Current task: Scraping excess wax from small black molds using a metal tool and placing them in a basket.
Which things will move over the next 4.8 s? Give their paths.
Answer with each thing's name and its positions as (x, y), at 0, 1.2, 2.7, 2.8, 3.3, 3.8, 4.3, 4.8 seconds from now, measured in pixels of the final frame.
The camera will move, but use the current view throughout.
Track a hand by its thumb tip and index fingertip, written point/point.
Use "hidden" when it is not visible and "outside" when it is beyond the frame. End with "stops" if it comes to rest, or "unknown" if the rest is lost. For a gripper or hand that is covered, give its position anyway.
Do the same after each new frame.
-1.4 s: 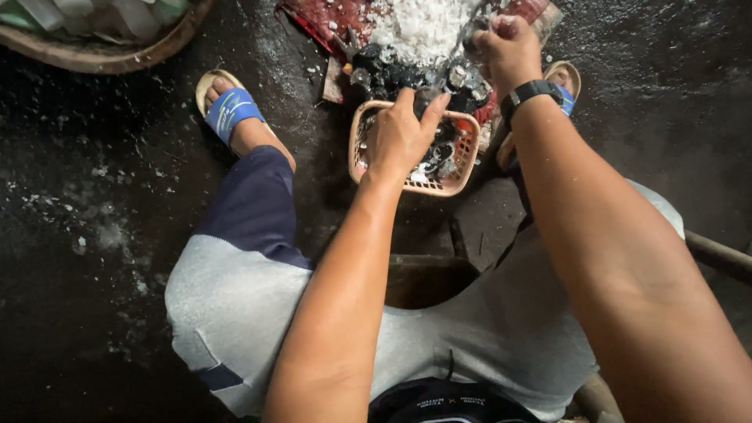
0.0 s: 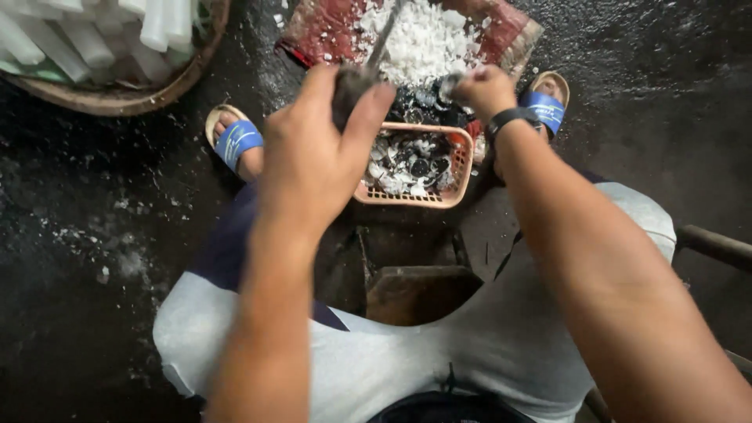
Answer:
long metal knife: (374, 59) (344, 28) (495, 68) (493, 68) (494, 88) (495, 68) (475, 77) (438, 86)
small black mold: hidden hidden (504, 58) (505, 58) (526, 50) (527, 28) (515, 30) (458, 62)
left hand: (386, 92)/(359, 105) (332, 95)/(296, 76) (461, 132)/(431, 132) (462, 134)/(429, 138) (478, 143)/(447, 151) (479, 134)/(451, 150) (464, 124)/(437, 134) (431, 126)/(403, 129)
right hand: (459, 86)/(463, 81) (418, 180)/(420, 173) (561, 18)/(484, 16) (559, 15)/(477, 24) outside/(507, 18) outside outside/(497, 13) (476, 30)/(442, 50)

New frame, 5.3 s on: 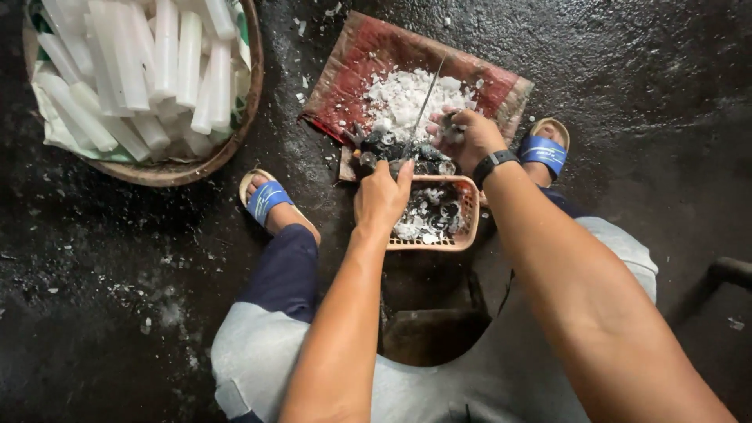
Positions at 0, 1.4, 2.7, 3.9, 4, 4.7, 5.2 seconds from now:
long metal knife: (412, 137) (441, 134) (415, 131) (352, 108) (320, 103) (311, 147) (357, 126)
small black mold: (452, 127) (458, 111) (448, 114) (462, 116) (459, 138) hidden hidden
left hand: (412, 165)/(395, 177) (433, 167)/(410, 177) (419, 158)/(401, 168) (375, 131)/(362, 141) (332, 161)/(324, 154) (304, 196)/(297, 184) (330, 195)/(322, 182)
right hand: (450, 118)/(445, 110) (480, 72)/(450, 85) (451, 117)/(442, 104) (459, 114)/(468, 114) (460, 134)/(466, 135) (421, 220)/(428, 214) (413, 215)/(431, 204)

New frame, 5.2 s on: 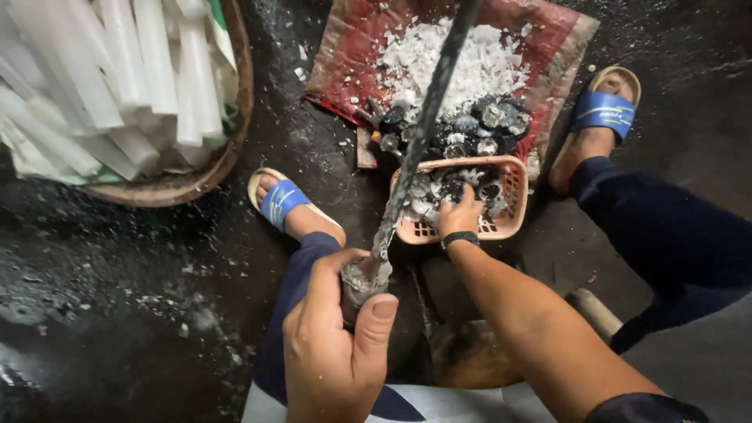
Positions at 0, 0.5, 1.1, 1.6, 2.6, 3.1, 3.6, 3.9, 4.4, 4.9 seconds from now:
long metal knife: (405, 176) (418, 179) (441, 184) (485, 223) (491, 195) (500, 196) (518, 203) (520, 202) (480, 173) (474, 178)
small black mold: hidden hidden (472, 177) (578, 168) (546, 133) (544, 133) (552, 139) (543, 131) (530, 127) (511, 117)
left hand: (384, 297)/(363, 255) (394, 304)/(375, 262) (422, 273)/(388, 248) (495, 265)/(466, 259) (499, 234)/(470, 233) (497, 240)/(478, 229) (504, 248)/(485, 233) (508, 245)/(486, 235) (467, 227)/(451, 221) (466, 232)/(443, 215)
right hand: (448, 203)/(467, 185) (454, 203)/(457, 195) (478, 185)/(484, 179) (611, 145)/(590, 137) (650, 97)/(540, 89) (630, 95)/(542, 90) (652, 98)/(534, 94) (631, 93)/(533, 87) (569, 99)/(520, 82) (536, 95)/(509, 92)

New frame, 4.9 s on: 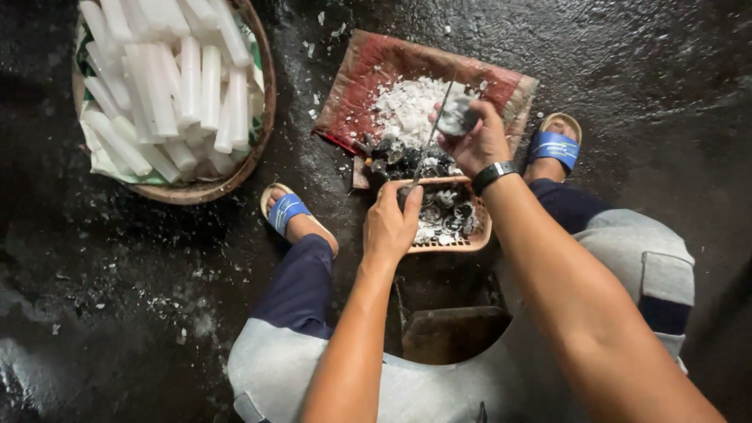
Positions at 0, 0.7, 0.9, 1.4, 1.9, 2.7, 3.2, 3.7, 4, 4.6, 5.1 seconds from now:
long metal knife: (425, 150) (431, 150) (448, 142) (460, 151) (458, 144) (447, 139) (439, 135) (452, 132) (446, 135) (420, 127) (437, 121)
left hand: (418, 187)/(407, 185) (430, 181)/(415, 181) (439, 181)/(427, 182) (453, 184)/(444, 190) (450, 178)/(439, 187) (440, 164)/(428, 178) (434, 169)/(415, 173) (446, 162)/(432, 170) (438, 163)/(424, 174) (420, 154)/(408, 168) (435, 154)/(419, 162)
right hand: (470, 98)/(455, 100) (475, 91)/(442, 88) (482, 82)/(442, 92) (493, 74)/(457, 97) (493, 82)/(461, 106) (482, 72)/(454, 88) (469, 83)/(446, 104) (489, 66)/(452, 82) (473, 72)/(452, 90) (481, 86)/(460, 87) (451, 94)/(453, 92)

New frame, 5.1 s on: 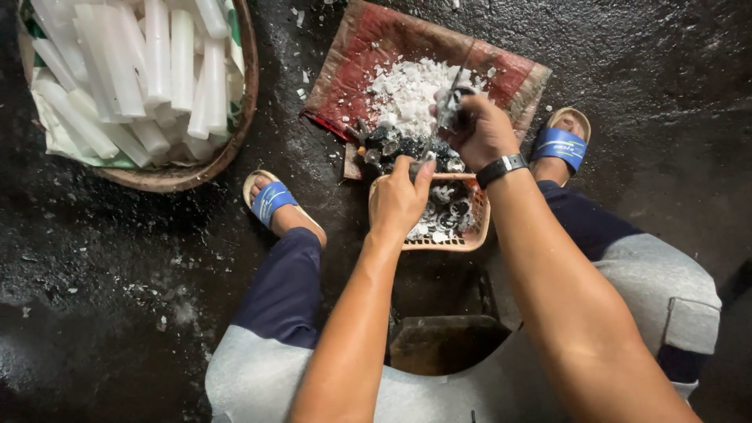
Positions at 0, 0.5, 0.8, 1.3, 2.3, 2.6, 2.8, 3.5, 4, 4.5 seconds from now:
long metal knife: (437, 127) (460, 142) (456, 142) (440, 144) (463, 136) (458, 138) (446, 136) (461, 138) (452, 142) (418, 127)
small black mold: (456, 109) (472, 107) (474, 112) (465, 122) (475, 108) (477, 110) (471, 116) (484, 107) (479, 105) (474, 114)
left hand: (433, 165)/(415, 169) (452, 175)/(432, 177) (448, 175)/(429, 179) (431, 174)/(410, 175) (458, 166)/(439, 175) (451, 168)/(433, 169) (438, 166)/(418, 170) (451, 169)/(432, 172) (444, 169)/(429, 173) (419, 153)/(404, 155)
right hand: (456, 97)/(457, 93) (507, 69)/(467, 76) (506, 74)/(476, 81) (491, 81)/(453, 100) (520, 75)/(481, 82) (514, 72)/(470, 83) (495, 74)/(464, 92) (521, 69)/(482, 75) (522, 67)/(474, 69) (473, 110)/(472, 90)

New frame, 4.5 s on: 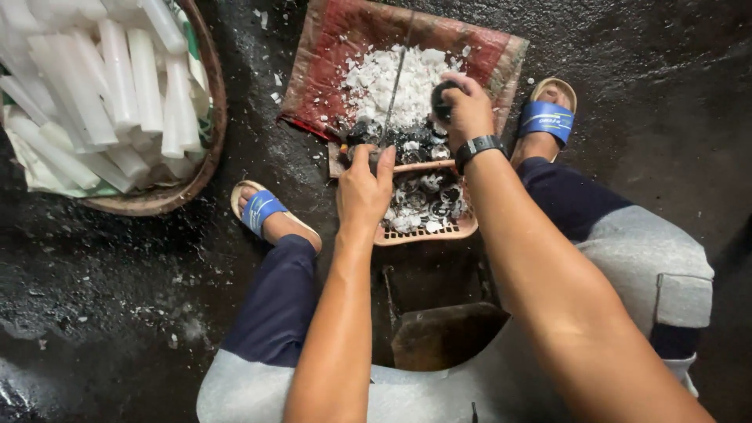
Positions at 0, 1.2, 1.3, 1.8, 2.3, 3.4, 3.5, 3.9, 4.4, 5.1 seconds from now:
long metal knife: (387, 122) (283, 184) (265, 185) (278, 186) (346, 166) (380, 200) (372, 202) (423, 207) (437, 178) (398, 181)
small black mold: hidden hidden hidden hidden (442, 188) (429, 191) (433, 183) (448, 157) (458, 147) (452, 134)
left hand: (390, 150)/(378, 153) (285, 249)/(273, 230) (273, 257)/(266, 236) (288, 235)/(281, 220) (331, 244)/(321, 221) (375, 246)/(362, 232) (373, 240)/(360, 227) (417, 243)/(403, 230) (429, 226)/(406, 215) (396, 214)/(386, 210)
right hand: (446, 96)/(442, 75) (453, 200)/(456, 193) (459, 213)/(458, 204) (440, 187)/(453, 185) (443, 195)/(446, 194) (421, 209)/(435, 193) (420, 201)/(436, 182) (484, 121)/(440, 125) (496, 116)/(442, 122) (471, 110)/(450, 101)

